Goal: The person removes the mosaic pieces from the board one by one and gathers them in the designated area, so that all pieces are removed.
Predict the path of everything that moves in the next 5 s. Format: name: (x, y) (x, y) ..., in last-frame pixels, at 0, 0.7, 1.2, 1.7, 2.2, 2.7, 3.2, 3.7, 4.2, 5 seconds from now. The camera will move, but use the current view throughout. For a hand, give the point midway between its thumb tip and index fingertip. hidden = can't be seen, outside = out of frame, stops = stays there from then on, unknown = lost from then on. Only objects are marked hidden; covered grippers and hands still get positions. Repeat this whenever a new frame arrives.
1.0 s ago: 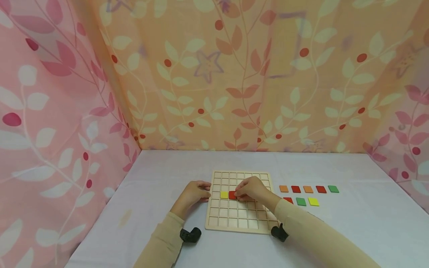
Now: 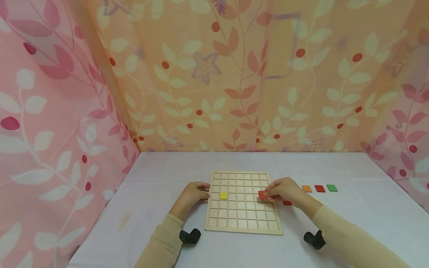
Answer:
red square mosaic tile: (263, 196) (291, 193) (310, 196) (322, 198) (326, 200) stops
right hand: (265, 194) (293, 193) (314, 195) (325, 196) (329, 198) (329, 199) (329, 194) (288, 185) (260, 184) (234, 193)

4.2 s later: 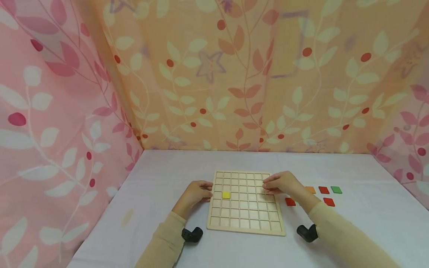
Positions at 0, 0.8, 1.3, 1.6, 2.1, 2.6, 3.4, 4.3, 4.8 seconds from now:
yellow square mosaic tile: (226, 195) (226, 195) (226, 195) (226, 195) (226, 195) (226, 195) (245, 193) (289, 193) (312, 195)
right hand: (263, 184) (237, 192) (229, 195) (228, 195) (228, 195) (227, 194) (247, 191) (291, 192) (316, 194)

